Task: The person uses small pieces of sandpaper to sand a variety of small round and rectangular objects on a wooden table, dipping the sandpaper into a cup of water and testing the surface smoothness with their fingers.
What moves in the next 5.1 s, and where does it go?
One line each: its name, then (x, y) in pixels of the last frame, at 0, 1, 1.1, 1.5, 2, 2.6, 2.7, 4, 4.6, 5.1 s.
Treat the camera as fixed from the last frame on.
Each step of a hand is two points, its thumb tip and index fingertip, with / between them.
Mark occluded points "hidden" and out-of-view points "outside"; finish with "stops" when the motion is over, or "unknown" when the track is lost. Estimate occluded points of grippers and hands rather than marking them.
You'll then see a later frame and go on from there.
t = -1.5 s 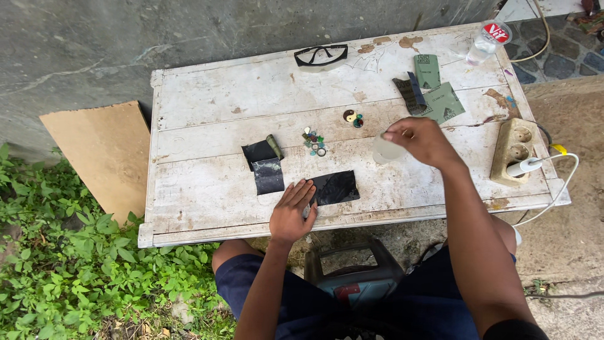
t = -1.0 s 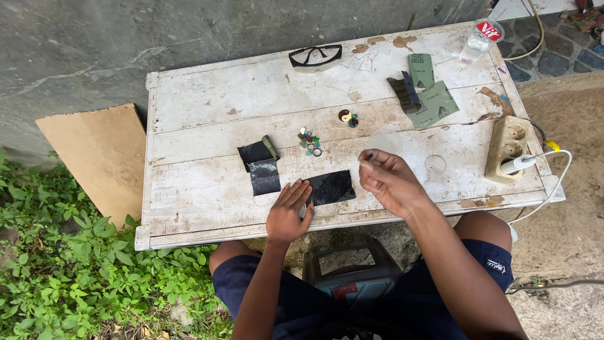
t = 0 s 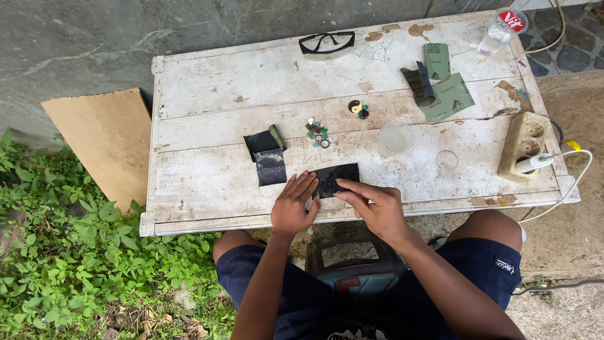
small dark round stone piece: (337, 188) (346, 194) (345, 190) (347, 188) (350, 191) (351, 205) (353, 206) (352, 211) (361, 200) (348, 189)
right hand: (342, 195)/(338, 181) (344, 193)/(338, 181) (349, 192)/(342, 180) (356, 191)/(343, 178) (361, 189)/(339, 180) (353, 215)/(346, 194) (354, 217)/(348, 196) (354, 221)/(355, 208) (362, 208)/(359, 190) (351, 195)/(347, 178)

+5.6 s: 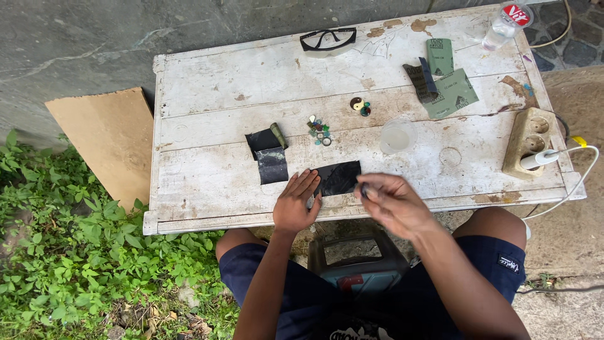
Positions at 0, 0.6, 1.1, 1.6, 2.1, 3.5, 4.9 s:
small dark round stone piece: (364, 190) (365, 171) (366, 158) (355, 168) (346, 176) (345, 182) (343, 185)
right hand: (369, 190)/(355, 175) (395, 143)/(391, 142) (372, 161)/(364, 147) (350, 183)/(342, 171) (344, 183)/(339, 173) (341, 186)/(339, 175) (340, 190)/(336, 179)

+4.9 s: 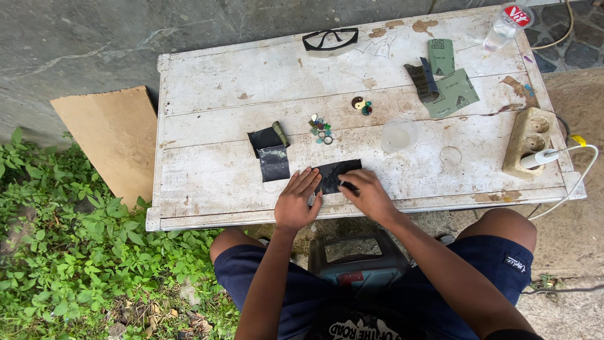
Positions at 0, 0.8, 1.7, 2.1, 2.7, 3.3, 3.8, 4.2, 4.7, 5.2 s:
small dark round stone piece: (343, 183) (343, 180) (351, 172) (344, 182) (347, 177) (352, 171) (347, 179) (352, 171) (348, 174) (341, 181)
right hand: (340, 187)/(337, 177) (342, 182)/(341, 173) (346, 177)/(347, 168) (341, 187)/(339, 177) (344, 180)/(344, 172) (349, 174)/(350, 166) (343, 184)/(343, 175) (346, 175)/(348, 166) (342, 180)/(343, 171) (339, 186)/(336, 177)

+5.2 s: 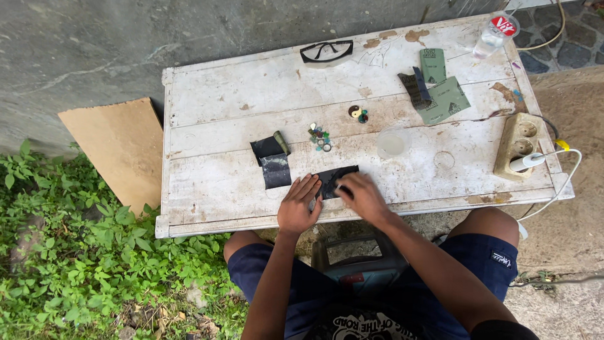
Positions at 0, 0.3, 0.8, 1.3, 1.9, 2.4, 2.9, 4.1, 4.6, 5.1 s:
small dark round stone piece: (340, 187) (335, 191) (344, 174) (346, 173) (343, 176) (346, 177) (340, 188) (349, 176) (354, 172) (347, 181)
right hand: (338, 192)/(335, 183) (334, 193)/(332, 185) (338, 179)/(340, 171) (341, 177)/(343, 169) (338, 180)/(338, 172) (341, 181)/(342, 174) (338, 194)/(337, 186) (345, 180)/(346, 172) (350, 175)/(352, 167) (344, 184)/(344, 177)

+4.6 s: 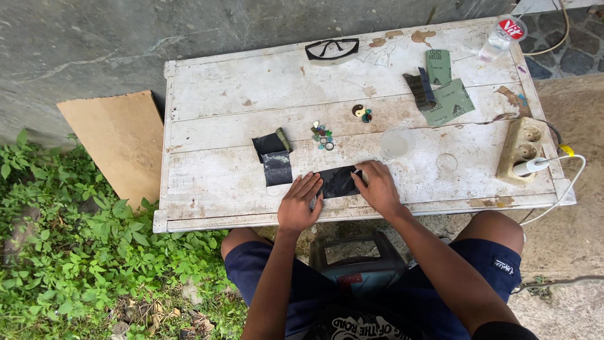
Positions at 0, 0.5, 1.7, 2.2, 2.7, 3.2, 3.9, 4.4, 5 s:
small dark round stone piece: (357, 172) (349, 181) (351, 174) (352, 178) (349, 181) (351, 178) (349, 179) (353, 175) (348, 181)
right hand: (353, 175)/(354, 167) (346, 184)/(346, 177) (349, 177)/(348, 168) (348, 181)/(349, 174) (347, 186)/(346, 178) (348, 183)/(348, 175) (346, 185)/(346, 176) (348, 179)/(350, 170) (345, 186)/(344, 177)

